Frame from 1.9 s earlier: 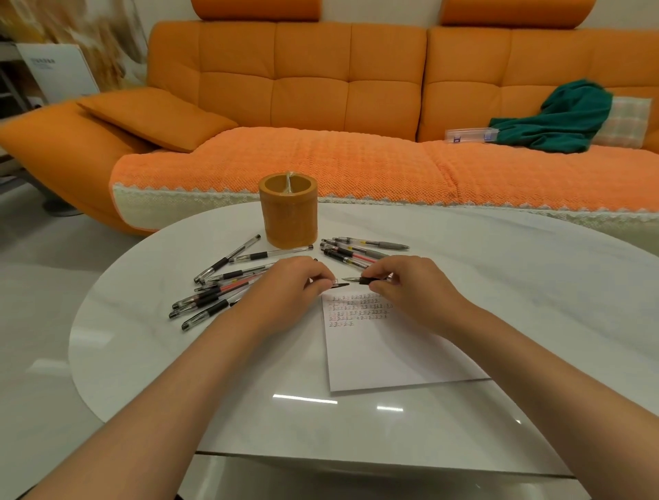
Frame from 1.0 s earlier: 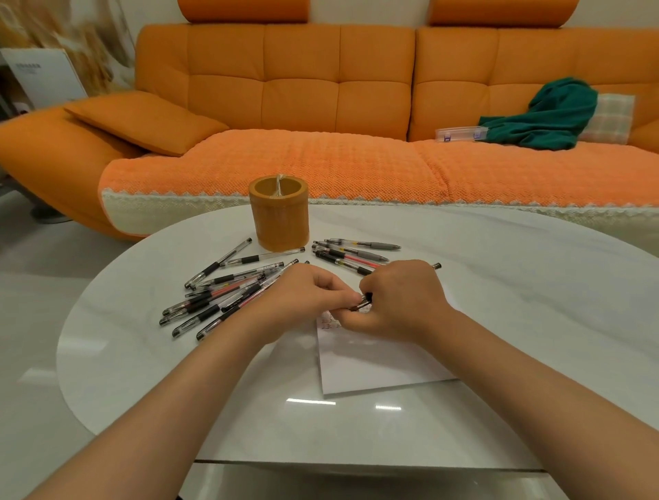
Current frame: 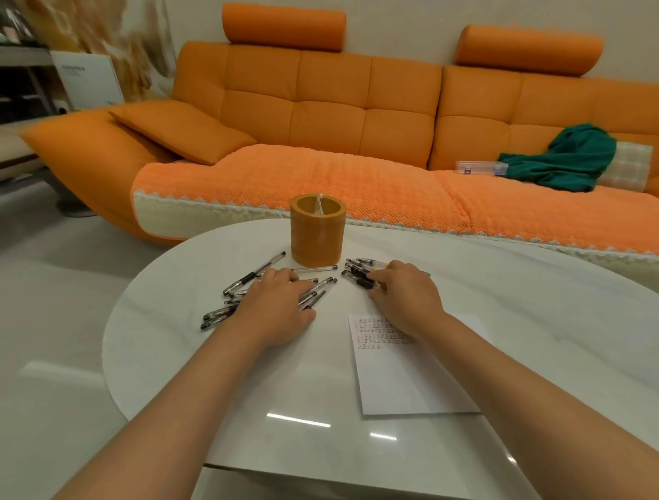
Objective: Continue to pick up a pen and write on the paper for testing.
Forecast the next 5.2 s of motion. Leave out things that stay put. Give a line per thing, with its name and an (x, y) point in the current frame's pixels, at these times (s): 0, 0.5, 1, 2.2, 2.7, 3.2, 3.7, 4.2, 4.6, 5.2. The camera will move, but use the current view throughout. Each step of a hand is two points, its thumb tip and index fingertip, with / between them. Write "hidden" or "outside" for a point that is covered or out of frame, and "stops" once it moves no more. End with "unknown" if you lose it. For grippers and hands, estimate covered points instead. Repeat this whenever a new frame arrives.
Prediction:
black-grip gel pen: (364, 282) (358, 272) (389, 282) stops
black-grip gel pen: (306, 270) (306, 270) (274, 273) (461, 308) (488, 313) (463, 308) (459, 318) (455, 329) stops
clear pen cap with black clip: hidden hidden hidden (390, 306) (384, 308) (379, 309) (365, 318) stops
left hand: (317, 305)/(315, 274) (316, 293)/(311, 266) (270, 285)/(265, 262) (392, 301)/(395, 300) (388, 303)/(391, 307) (373, 299)/(374, 302) (379, 328)/(372, 312) stops
right hand: (373, 283)/(367, 266) (355, 266)/(347, 257) (309, 272)/(289, 264) (398, 303)/(395, 303) (391, 303)/(392, 311) (402, 296)/(390, 279) (390, 308)/(385, 292) (390, 337)/(399, 341) stops

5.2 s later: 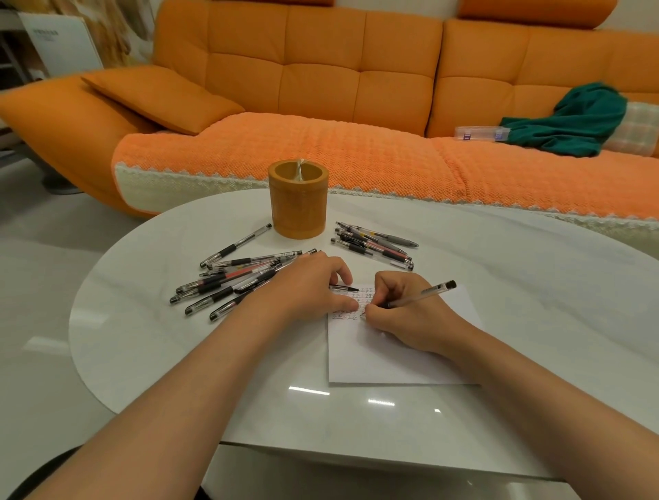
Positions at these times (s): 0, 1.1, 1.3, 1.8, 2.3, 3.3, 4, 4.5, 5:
black-grip gel pen: (412, 298) (411, 300) (412, 297) (399, 287) (392, 270) (410, 287) (353, 261) (346, 253) (349, 254)
clear pen cap with black clip: (345, 289) (344, 288) (345, 289) (349, 288) (348, 279) (374, 301) (330, 254) (324, 248) hidden
left hand: (359, 302)/(353, 278) (360, 302)/(353, 278) (360, 302)/(353, 278) (347, 284)/(347, 269) (337, 268)/(344, 270) (372, 297)/(375, 304) (275, 236)/(282, 225) (220, 253)/(235, 242) (227, 255)/(241, 257)
right hand: (366, 309)/(380, 310) (364, 313)/(380, 316) (368, 310)/(380, 312) (403, 260)/(374, 251) (385, 267)/(373, 264) (358, 302)/(402, 305) (364, 262)/(351, 245) (352, 248)/(343, 243) (319, 252)/(310, 242)

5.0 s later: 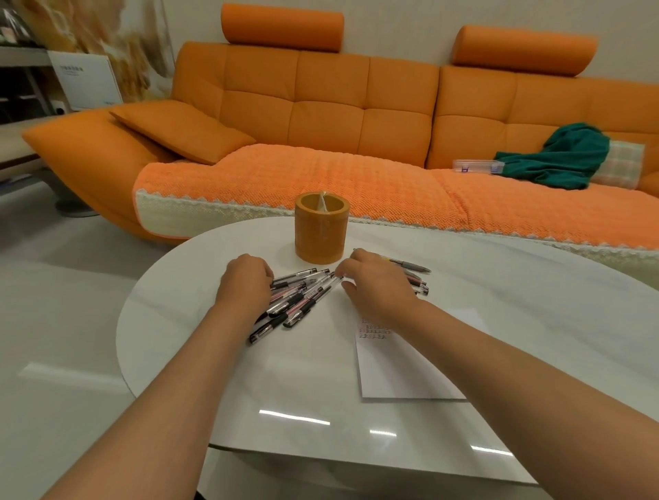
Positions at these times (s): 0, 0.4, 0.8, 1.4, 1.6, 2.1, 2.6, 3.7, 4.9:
black-grip gel pen: (263, 280) (334, 272) (385, 297) (425, 306) (430, 306) (423, 293) (436, 282) (433, 322) (436, 321)
clear pen cap with black clip: hidden hidden (358, 294) (391, 305) (387, 303) (374, 311) stops
left hand: (256, 279)/(268, 280) (324, 268)/(330, 262) (369, 298)/(369, 295) (391, 303)/(394, 299) (387, 300)/(391, 300) (368, 304)/(376, 293) (386, 322)/(378, 299) stops
right hand: (343, 276)/(334, 268) (332, 271)/(322, 254) (383, 294)/(373, 287) (396, 302)/(396, 310) (394, 300)/(394, 307) (416, 291)/(404, 291) (404, 287)/(396, 303) (390, 332)/(403, 332) (391, 332)/(403, 333)

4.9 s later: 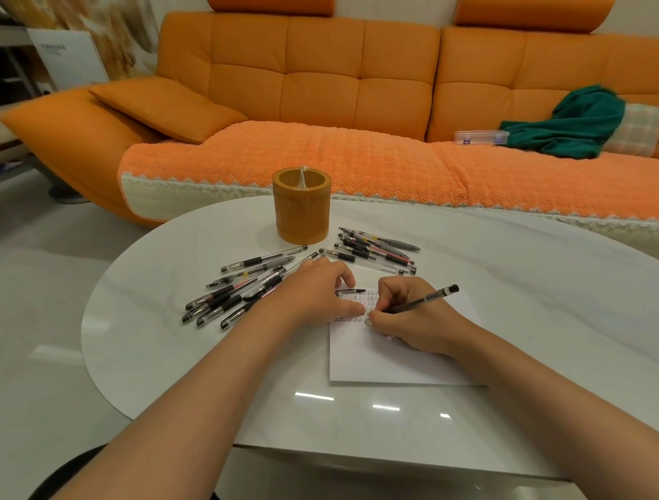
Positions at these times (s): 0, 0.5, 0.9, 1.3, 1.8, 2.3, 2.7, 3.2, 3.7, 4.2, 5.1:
black-grip gel pen: (417, 302) (429, 289) (396, 296) (394, 281) (394, 283) (410, 299) (370, 274) (364, 268) stops
black-grip gel pen: hidden hidden hidden hidden hidden hidden hidden (287, 281) (295, 283) (333, 275) (404, 290)
clear pen cap with black clip: (351, 291) (350, 291) (350, 291) (357, 286) (368, 286) (384, 313) (345, 269) (332, 261) hidden hidden hidden
clear pen cap with black clip: hidden hidden hidden hidden hidden hidden hidden hidden hidden (301, 276) (371, 290)
left hand: (365, 307)/(355, 281) (366, 306)/(356, 281) (359, 296)/(357, 280) (347, 278)/(355, 279) (362, 279)/(370, 283) (381, 307)/(385, 312) (338, 254)/(341, 257) (293, 280)/(290, 275) (288, 277)/(284, 279) (317, 266)/(315, 257) (375, 282)/(377, 284)
right hand: (371, 315)/(383, 316) (383, 297)/(391, 301) (408, 267)/(378, 256) (391, 279)/(379, 272) (388, 281)/(375, 279) (365, 311)/(406, 317) (378, 280)/(371, 267) (368, 265)/(362, 262) (342, 268)/(331, 251) (333, 275)/(326, 270) (380, 284)/(379, 293)

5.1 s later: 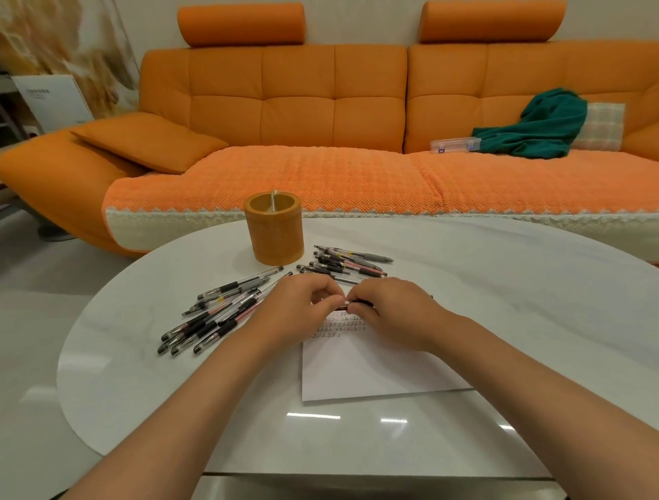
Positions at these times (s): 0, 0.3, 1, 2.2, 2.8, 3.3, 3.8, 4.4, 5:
black-grip gel pen: (373, 304) (381, 303) (366, 316) (381, 318) (383, 315) (380, 318) (390, 305) (374, 310) (367, 293)
clear pen cap with black clip: (341, 306) (337, 308) (322, 311) (323, 314) (325, 315) (324, 314) (323, 313) (325, 316) (334, 300)
left hand: (344, 299)/(346, 300) (338, 298)/(341, 301) (332, 316)/(329, 307) (340, 325)/(328, 303) (339, 324)/(328, 302) (339, 325)/(328, 302) (341, 325)/(328, 303) (319, 311)/(326, 305) (326, 296)/(333, 291)
right hand: (349, 300)/(350, 309) (341, 299)/(339, 303) (375, 302)/(342, 283) (348, 331)/(357, 331) (350, 332)/(359, 332) (348, 334)/(355, 334) (357, 310)/(360, 309) (379, 275)/(360, 276) (362, 291)/(355, 290)

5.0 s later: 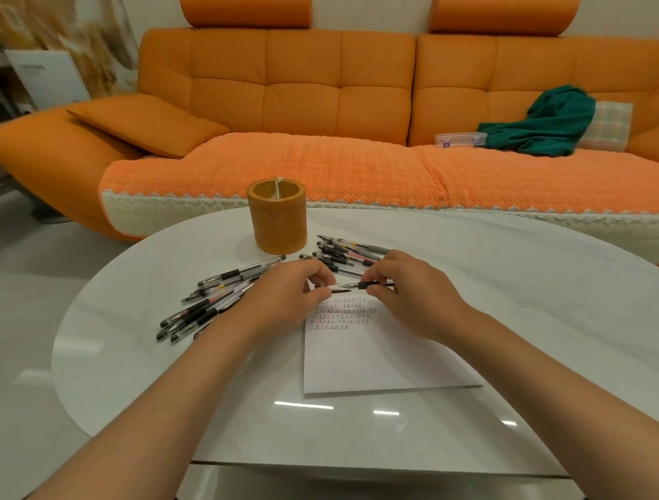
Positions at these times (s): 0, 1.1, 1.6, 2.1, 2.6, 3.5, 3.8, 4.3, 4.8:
black-grip gel pen: (377, 285) (353, 282) (336, 277) (361, 278) (361, 278) (361, 278) hidden hidden hidden
red-ink gel pen: hidden hidden (260, 289) (265, 293) (289, 287) (373, 294) (379, 292) (382, 288) (372, 287)
clear pen cap with black clip: (339, 291) (335, 279) (312, 272) hidden hidden hidden hidden hidden hidden
left hand: (331, 286)/(338, 282) (335, 271)/(338, 273) (268, 284)/(266, 278) (266, 283)/(274, 280) (288, 283)/(292, 276) (346, 291)/(349, 287) (353, 287)/(358, 286) (358, 280)/(356, 285) (349, 275)/(349, 279)
right hand: (367, 283)/(360, 282) (347, 298)/(344, 278) (349, 272)/(341, 268) (332, 276)/(322, 263) (303, 282)/(295, 280) (368, 294)/(366, 294) (354, 294)/(356, 285) (359, 283)/(362, 293) (346, 282)/(348, 287)

